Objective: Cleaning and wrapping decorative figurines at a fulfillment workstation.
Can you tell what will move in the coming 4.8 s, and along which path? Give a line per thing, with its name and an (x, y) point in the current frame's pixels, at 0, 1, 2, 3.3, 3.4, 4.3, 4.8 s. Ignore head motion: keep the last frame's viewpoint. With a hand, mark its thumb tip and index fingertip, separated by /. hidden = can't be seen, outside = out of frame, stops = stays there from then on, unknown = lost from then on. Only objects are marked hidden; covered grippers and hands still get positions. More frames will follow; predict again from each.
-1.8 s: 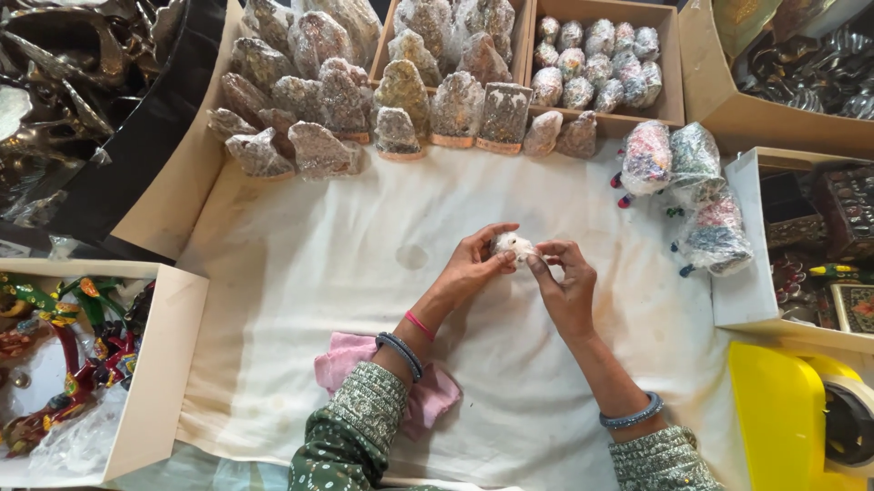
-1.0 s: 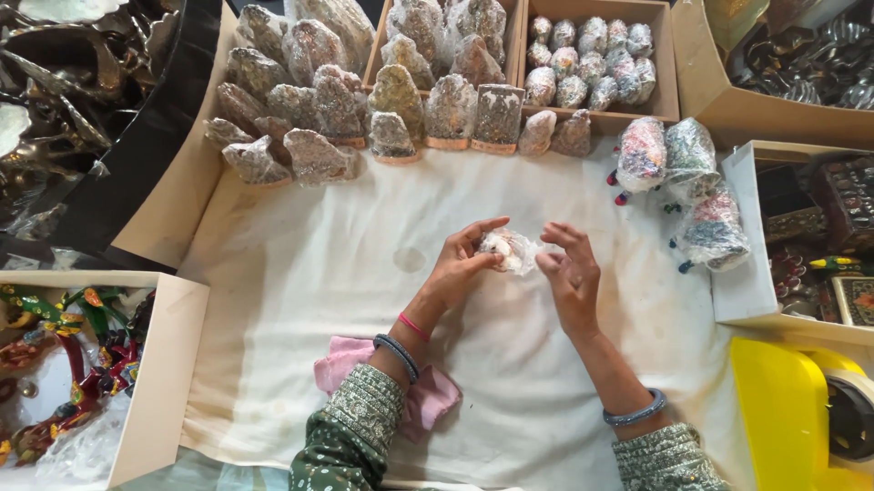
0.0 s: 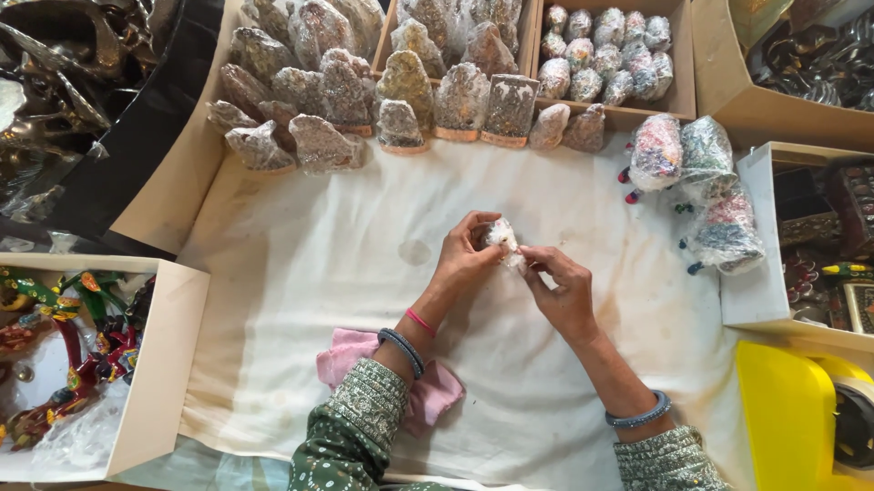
small bubble-wrapped figurine: (504, 243) (516, 246) (514, 244) (516, 238) (515, 238) (521, 245) (528, 248)
left hand: (503, 244)/(499, 215) (519, 267)/(527, 220) (514, 263)/(524, 240) (512, 259)/(528, 235) (512, 254)/(522, 235) (515, 257)/(512, 231) (513, 262)/(523, 242)
right hand: (523, 268)/(519, 249) (522, 264)/(532, 234) (529, 268)/(530, 246) (540, 265)/(543, 255) (551, 258)/(555, 247) (530, 259)/(524, 240) (530, 259)/(538, 225)

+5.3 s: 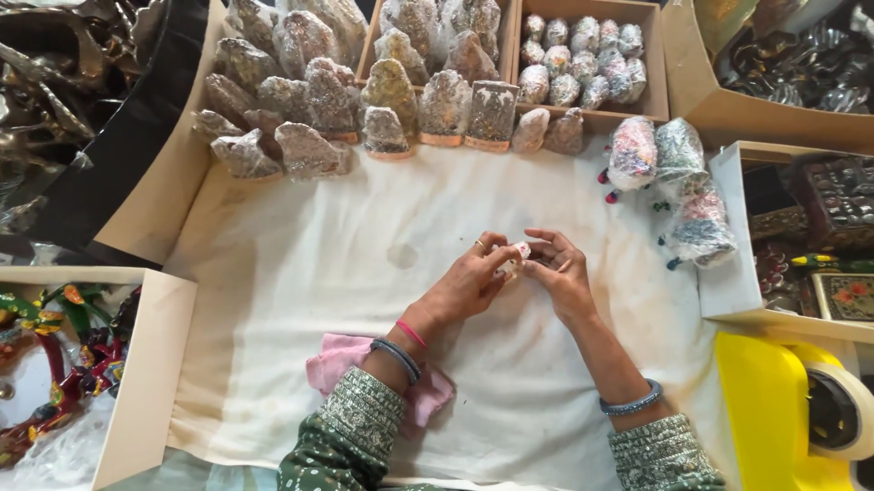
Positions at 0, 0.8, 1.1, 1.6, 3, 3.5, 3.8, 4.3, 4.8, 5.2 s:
left hand: (505, 278)/(521, 252) (504, 277)/(513, 251) (504, 279)/(514, 258) (492, 274)/(504, 258) (499, 285)/(511, 269) (497, 284)/(507, 269) (488, 279)/(506, 265) (508, 285)/(522, 273) stops
right hand: (523, 263)/(526, 231) (521, 274)/(515, 256) (522, 287)/(517, 269) (599, 374)/(599, 357) outside outside outside (646, 397)/(645, 391) (525, 261)/(530, 265) (519, 259)/(530, 267)

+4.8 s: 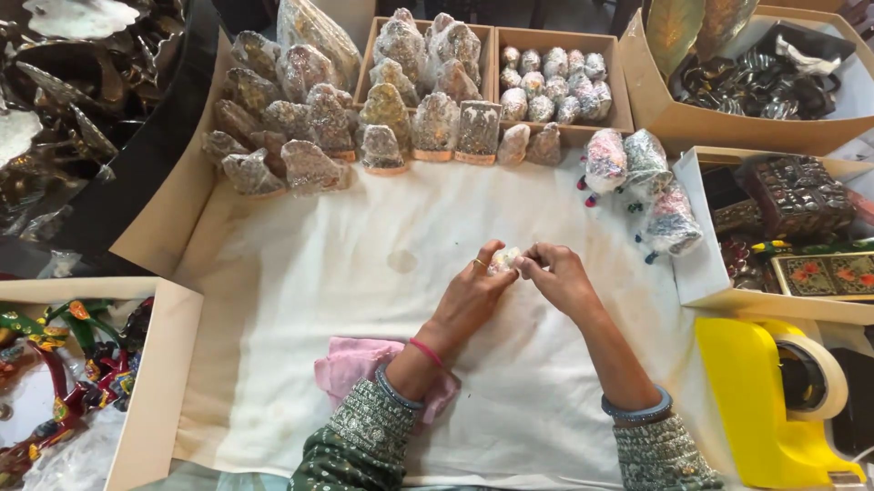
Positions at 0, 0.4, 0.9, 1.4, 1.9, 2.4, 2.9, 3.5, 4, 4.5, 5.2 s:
left hand: (501, 281)/(516, 271) (501, 283)/(515, 273) (502, 277)/(511, 264) (497, 278)/(503, 257) (500, 281)/(506, 259) (498, 279)/(501, 258) (504, 278)/(504, 260) (500, 273)/(503, 262) (505, 274)/(508, 263) (495, 274)/(496, 264) (498, 276)/(499, 264)
right hand: (519, 260)/(524, 265) (513, 260)/(524, 267) (517, 261)/(517, 265) (517, 268)/(519, 269) (514, 258)/(518, 263) (513, 271)/(514, 256) (511, 274)/(510, 259) (508, 279)/(508, 270) (531, 288)/(531, 273) outside (853, 485)/(843, 486)

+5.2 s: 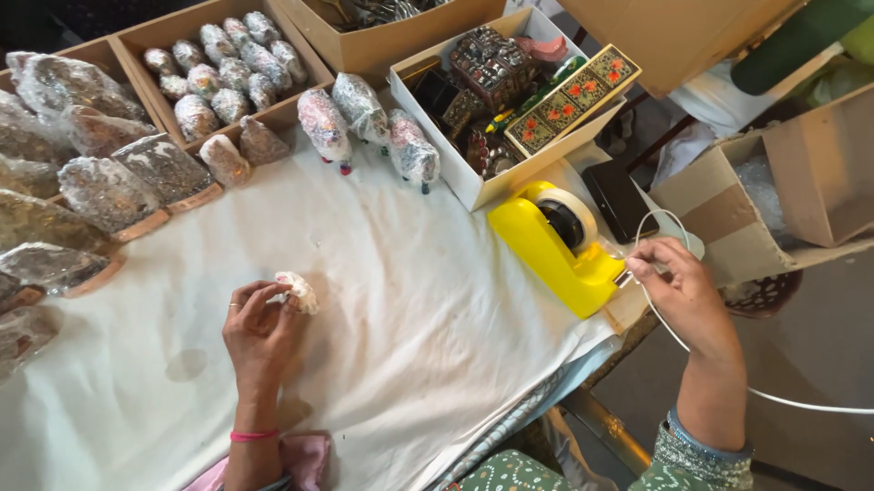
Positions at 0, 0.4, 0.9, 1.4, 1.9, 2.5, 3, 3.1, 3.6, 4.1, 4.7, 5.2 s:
left hand: (294, 300)/(288, 288) (293, 302)/(285, 290) (307, 299)/(299, 287) (307, 301)/(299, 292) (306, 299)/(294, 292) (305, 300)/(295, 288) (303, 297)/(296, 288) (303, 297)/(296, 288) (300, 297)/(294, 285) (291, 290)/(285, 278) (296, 293)/(293, 283) (305, 296)/(291, 270)
right hand: (630, 265)/(627, 267) (635, 289)/(631, 289) (666, 265)/(667, 268) (405, 297)/(404, 295) (315, 278)/(317, 280) (313, 279)/(319, 268) (313, 288)/(323, 282) (311, 290)/(322, 284) (314, 293)/(335, 280) (324, 272)/(317, 258) (311, 298)/(306, 263) (309, 301)/(301, 261)

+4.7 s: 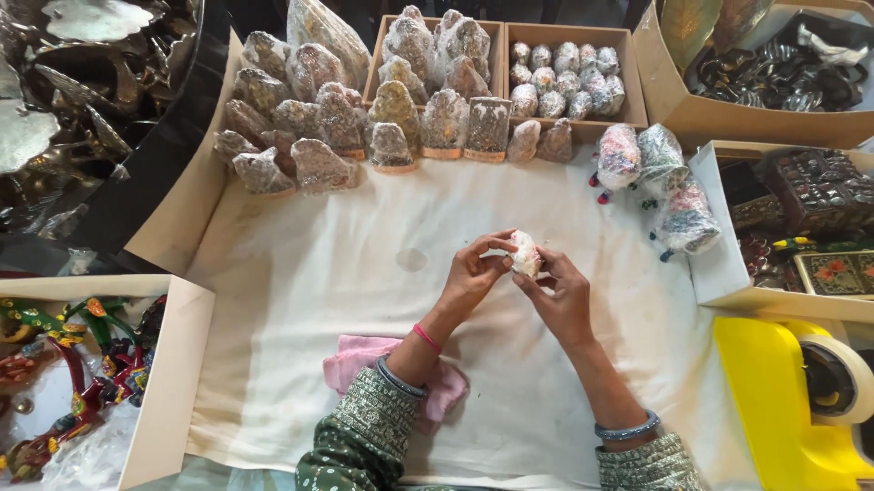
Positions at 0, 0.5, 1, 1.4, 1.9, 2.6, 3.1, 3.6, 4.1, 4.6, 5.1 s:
small bubble-wrapped figurine: (524, 255) (522, 260) (516, 269) (514, 267) (524, 279) (550, 258) (625, 225) (628, 216) (577, 195) (570, 169) (556, 178)
left hand: (511, 262)/(515, 253) (517, 268)/(518, 243) (516, 276)/(513, 257) (521, 269)/(511, 250) (524, 282)/(516, 259) (525, 283)/(521, 255) (524, 288)/(526, 278) stops
right hand: (519, 273)/(533, 245) (519, 274)/(540, 241) (520, 278)/(526, 257) (530, 274)/(548, 244) (522, 279)/(534, 254) (546, 265)/(559, 242) (619, 234)/(639, 217) (622, 228)/(642, 208) (581, 208)/(593, 204) (575, 176)/(584, 173) (566, 224)/(572, 216)

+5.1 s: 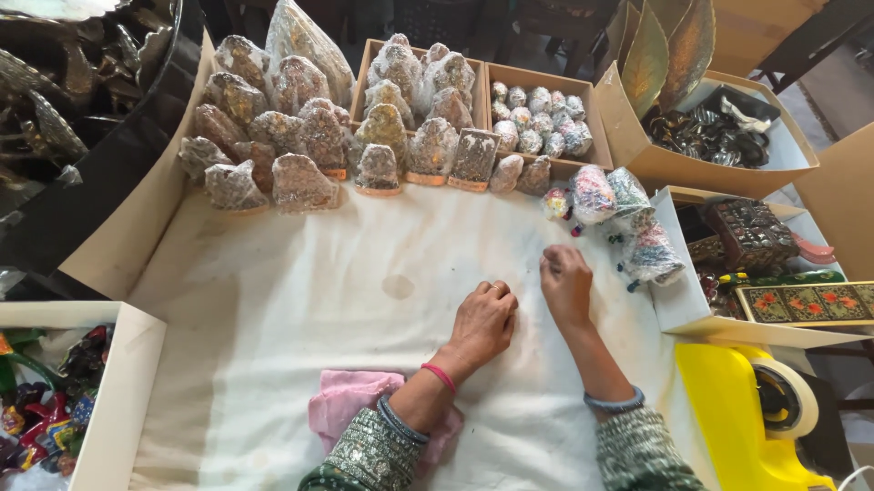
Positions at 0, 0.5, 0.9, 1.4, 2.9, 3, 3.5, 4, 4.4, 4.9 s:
pink cloth: (382, 412) (382, 412) (382, 412) (382, 355) (381, 359) (381, 358) (382, 360) (337, 361) (463, 404) (457, 277)
black painted figurine: hidden hidden hidden (47, 377) (75, 339) (51, 338) outside (200, 313) (438, 263) (442, 280)
left hand: (509, 315)/(510, 311) (451, 259)/(453, 263) (225, 320)/(226, 310) outside (96, 346)/(64, 329) (61, 337)/(46, 334) outside (209, 333)/(186, 299) (446, 277)/(443, 255) (458, 283)/(457, 270)
right hand: (545, 256)/(550, 249) (490, 307)/(491, 295) (381, 429)/(353, 378) (377, 362)/(359, 341) (372, 365)/(359, 338) (373, 364)/(360, 338) (375, 366)/(362, 339) (357, 408)/(333, 381) (472, 421)/(456, 423) (464, 281)/(466, 253)

